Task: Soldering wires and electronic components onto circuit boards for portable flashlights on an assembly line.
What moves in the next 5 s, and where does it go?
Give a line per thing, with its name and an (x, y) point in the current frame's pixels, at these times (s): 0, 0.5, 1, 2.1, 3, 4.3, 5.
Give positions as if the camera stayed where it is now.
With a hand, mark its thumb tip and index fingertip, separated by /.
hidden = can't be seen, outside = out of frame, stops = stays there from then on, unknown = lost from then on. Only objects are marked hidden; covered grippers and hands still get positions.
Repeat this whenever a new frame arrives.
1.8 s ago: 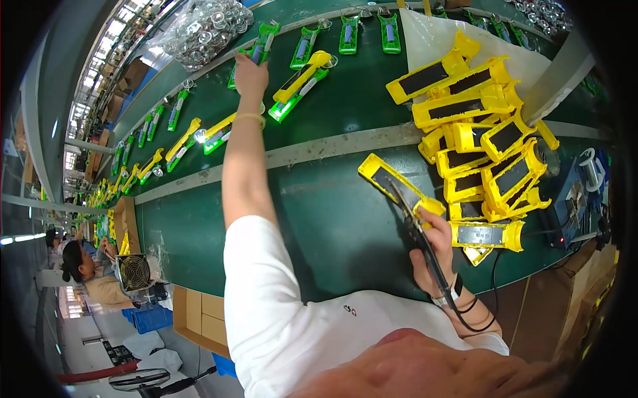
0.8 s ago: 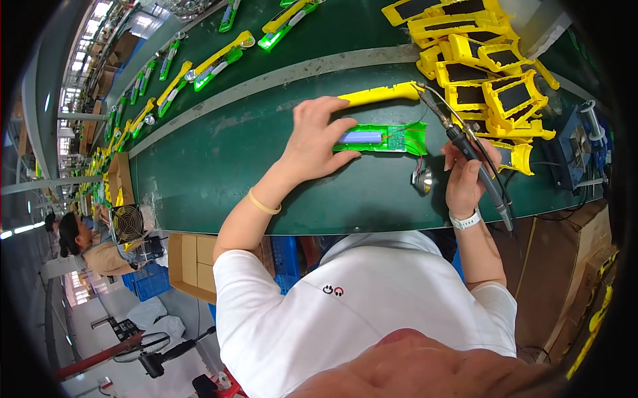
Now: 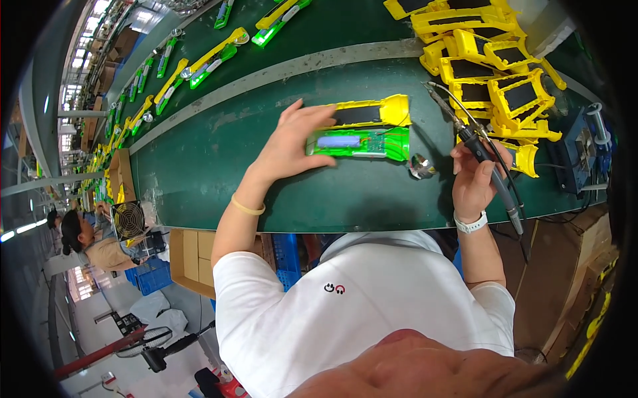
soldering iron with solder feed tube: (481, 156) (467, 162) (455, 164) (459, 159) (458, 159) (460, 158) (485, 154)
green flashlight body with circuit board: (359, 143) (365, 148) (365, 146) (357, 146) (364, 144) (370, 143) (374, 143)
left hand: (331, 159)/(334, 110) (349, 160)/(354, 145) (360, 151)/(360, 146) (344, 173)/(335, 165) (348, 161)/(366, 153) (354, 157)/(367, 152) (359, 149)/(364, 142)
right hand: (488, 167)/(488, 140) (457, 157)/(468, 145) (432, 160)/(446, 153) (444, 154)/(457, 147) (435, 155)/(448, 148) (436, 154)/(447, 146) (475, 144)/(482, 139)

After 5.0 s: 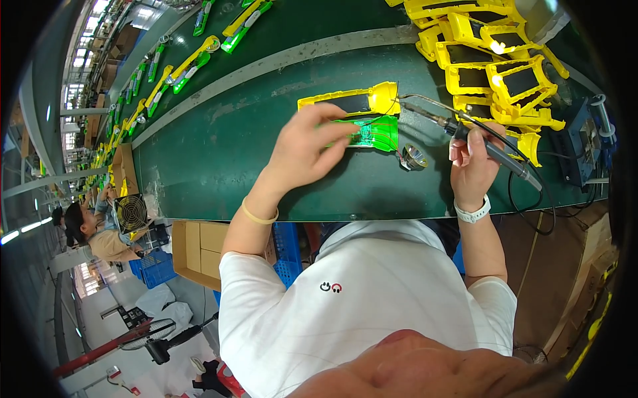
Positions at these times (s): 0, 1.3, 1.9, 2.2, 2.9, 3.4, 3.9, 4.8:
soldering iron with solder feed tube: (480, 143) (457, 140) (468, 133) (445, 108) (467, 128) (422, 133) (422, 129) (576, 109)
yellow flashlight shell with solar panel: (349, 102) (365, 113) (372, 113) (374, 116) (383, 125) (373, 124) (372, 124) (381, 124)
green flashlight body with circuit board: (361, 133) (347, 141) (353, 141) (351, 140) (354, 151) stops
left hand: (344, 139)/(348, 132) (365, 122)/(364, 119) (368, 118)/(367, 116) (369, 121)/(367, 118) (342, 127)/(343, 121) (339, 123)/(341, 118) stops
right hand: (469, 132)/(477, 126) (434, 135)/(445, 130) (450, 124)/(458, 118) (424, 102)/(430, 91) (444, 122)/(454, 114) (403, 131)/(415, 125) (399, 127)/(408, 121) (572, 100)/(577, 91)

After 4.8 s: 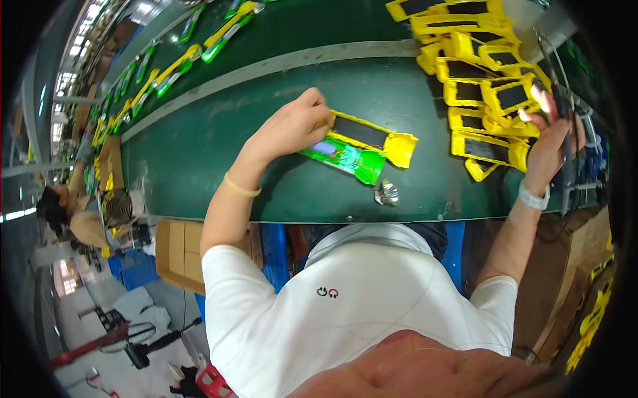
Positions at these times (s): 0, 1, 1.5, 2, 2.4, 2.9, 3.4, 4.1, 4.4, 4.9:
soldering iron with solder feed tube: (565, 124) (443, 140) (407, 151) (407, 151) (522, 160) (572, 147) (464, 127) (450, 168) (443, 165) (444, 166)
yellow flashlight shell with solar panel: (367, 135) (344, 136) (335, 135) (332, 137) (343, 144) (342, 155) (321, 153) (289, 109) (251, 0) (245, 41)
green flashlight body with circuit board: (341, 156) (341, 156) (341, 156) (341, 156) (341, 156) (341, 156) (341, 156) (312, 128) (272, 18) (246, 52)
left hand: (325, 127)/(328, 125) (329, 131)/(330, 126) (331, 129)/(329, 129) (327, 129)/(325, 129) (316, 134)/(311, 131) (319, 132)/(316, 128) (317, 130)/(317, 127) (283, 134)/(275, 107) (263, 48)/(259, 26) outside
right hand: (561, 115)/(566, 107) (432, 134)/(444, 129) (384, 147)/(398, 146) (386, 146)/(399, 144) (530, 165)/(532, 152) (563, 150)/(570, 129) (462, 149)/(476, 116) (449, 168)/(449, 150) (445, 175)/(448, 155) (442, 179)/(443, 161)

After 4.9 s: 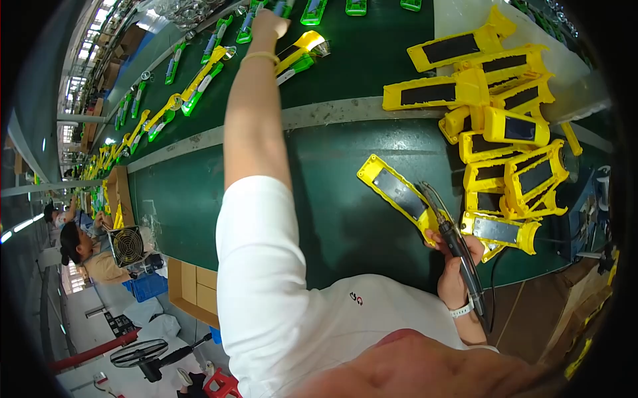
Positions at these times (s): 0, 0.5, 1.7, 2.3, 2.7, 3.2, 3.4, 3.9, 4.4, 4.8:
soldering iron with solder feed tube: (458, 247) (453, 248) (436, 262) (444, 259) (445, 260) (442, 260) (439, 261) (447, 257) (460, 255) (471, 252)
yellow flashlight shell with solar panel: (401, 197) (385, 215) (359, 188) stops
green flashlight body with circuit board: (282, 11) (369, 251) (357, 232) (358, 233) (346, 233) (355, 230) (356, 230) stops
left hand: (280, 24)/(257, 17) (335, 248)/(350, 226) (348, 236)/(349, 230) (349, 237)/(347, 230) (331, 255)/(330, 249) (336, 240)/(350, 239) (338, 239)/(351, 239) (342, 239)/(350, 239) (385, 211)/(382, 201) (369, 208)/(369, 205)
right hand: (454, 264)/(458, 237) (452, 254)/(455, 230) (411, 258)/(427, 248) (423, 254)/(438, 245) (425, 256)/(440, 247) (421, 256)/(436, 248) (417, 256)/(432, 249) (431, 254)/(444, 246) unknown

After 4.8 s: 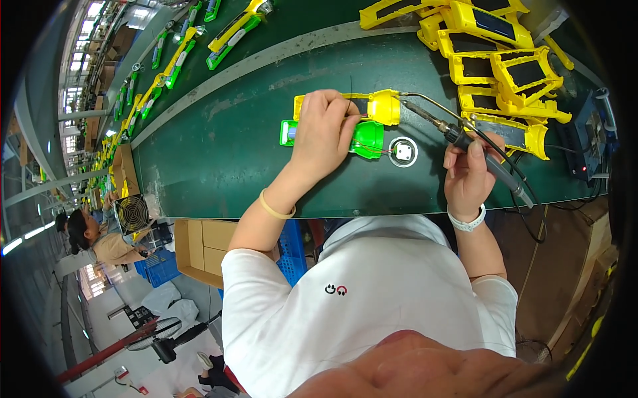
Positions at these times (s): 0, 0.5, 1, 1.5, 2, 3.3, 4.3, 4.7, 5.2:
soldering iron with solder feed tube: (474, 149) (456, 128) (458, 120) (454, 112) (460, 138) (506, 105) (483, 25) (450, 86) (438, 92)
yellow flashlight shell with solar panel: (354, 105) (361, 114) (363, 113) (374, 125) (376, 132) (372, 132) (359, 156) (280, 17) outside
green flashlight body with circuit board: (349, 138) (344, 148) (345, 147) (351, 158) (351, 158) (351, 158) (347, 171) (284, 30) (274, 15)
yellow flashlight shell with solar panel: (401, 9) (401, 9) (401, 9) (401, 9) (401, 9) (401, 9) (389, 17) (371, 52) (366, 71)
left hand: (356, 116)/(354, 111) (356, 125)/(358, 121) (358, 122)/(358, 118) (369, 133)/(369, 130) (337, 133)/(335, 117) (330, 128)/(333, 123) (330, 157)/(334, 132) (277, 46)/(261, 29) outside
right hand: (472, 144)/(474, 136) (430, 127)/(445, 118) (436, 114)/(449, 106) (435, 104)/(440, 94) (440, 133)/(453, 123) (511, 102)/(514, 93) (464, 13)/(468, 2) (429, 66)/(433, 53) (429, 89)/(430, 79)

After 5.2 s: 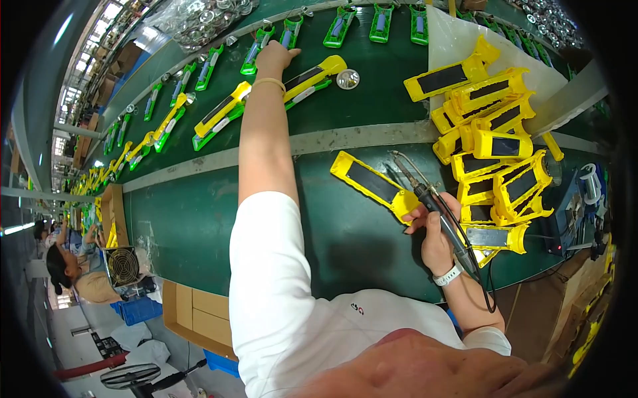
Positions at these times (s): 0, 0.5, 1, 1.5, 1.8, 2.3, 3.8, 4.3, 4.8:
soldering iron with solder feed tube: (439, 214) (449, 208) (478, 227) (461, 265) (451, 266) (457, 263) (453, 267) (473, 260) (476, 258)
yellow flashlight shell with solar panel: (376, 185) (378, 180) (363, 205) stops
green flashlight body with circuit board: (289, 35) (324, 202) (366, 260) (383, 260) (386, 256) (389, 260) (387, 258) (400, 265) (404, 264)
left hand: (299, 53)/(277, 52) (290, 207)/(297, 177) (334, 246)/(340, 224) (369, 249)/(372, 245) (367, 247)/(370, 242) (371, 247)/(371, 243) (360, 258)/(379, 247) (383, 253)/(396, 240) (397, 243)/(394, 233)
right hand: (432, 216)/(433, 197) (443, 198)/(438, 183) (482, 226)/(476, 209) (451, 258)/(460, 252) (434, 261)/(446, 255) (443, 258)/(452, 251) (435, 263)/(447, 255) (477, 256)/(477, 246) (486, 257)/(482, 247)

